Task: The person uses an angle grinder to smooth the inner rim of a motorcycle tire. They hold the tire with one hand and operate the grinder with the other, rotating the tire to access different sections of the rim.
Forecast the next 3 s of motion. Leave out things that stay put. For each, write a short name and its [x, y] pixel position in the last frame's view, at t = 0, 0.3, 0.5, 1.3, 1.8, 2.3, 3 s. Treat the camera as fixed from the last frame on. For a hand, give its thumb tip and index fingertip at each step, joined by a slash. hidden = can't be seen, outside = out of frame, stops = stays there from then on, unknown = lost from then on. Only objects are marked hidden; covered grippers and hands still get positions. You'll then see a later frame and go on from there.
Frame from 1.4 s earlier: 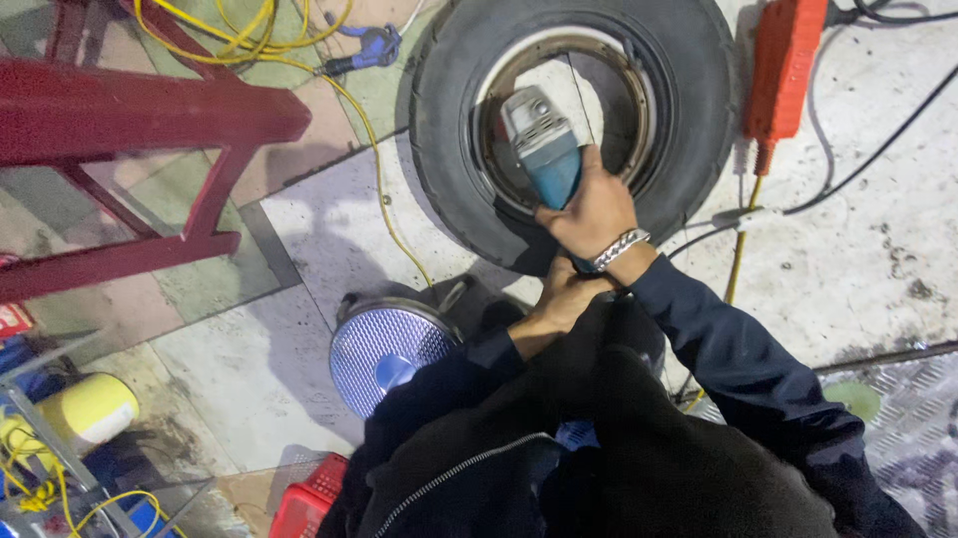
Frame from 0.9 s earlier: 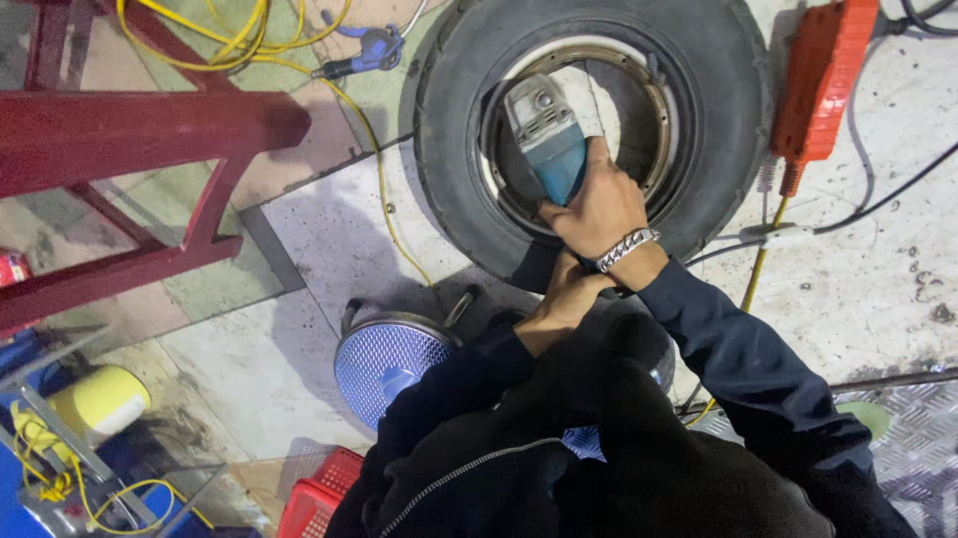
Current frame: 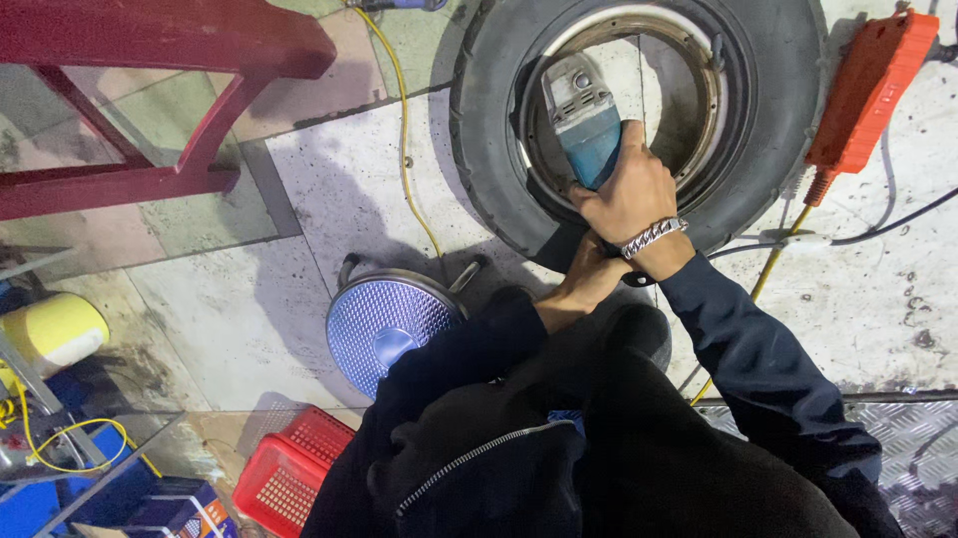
blue and silver angle grinder: [590, 140] [590, 143] [594, 145] [599, 171] [596, 163] [885, 252] [865, 251]
brown sandpaper piece: hidden hidden hidden [659, 93] [659, 93] [674, 131] [705, 397]
left hand: [651, 265]/[658, 234] [651, 267]/[660, 238] [658, 266]/[662, 239] [657, 292]/[661, 254] [640, 295]/[640, 273] [645, 137]/[663, 109] [671, 354]/[686, 341]
right hand: [577, 190]/[624, 137] [577, 191]/[624, 134] [578, 193]/[625, 134] [578, 217]/[624, 169] [582, 212]/[624, 156] [803, 264]/[894, 231] [788, 269]/[874, 230]

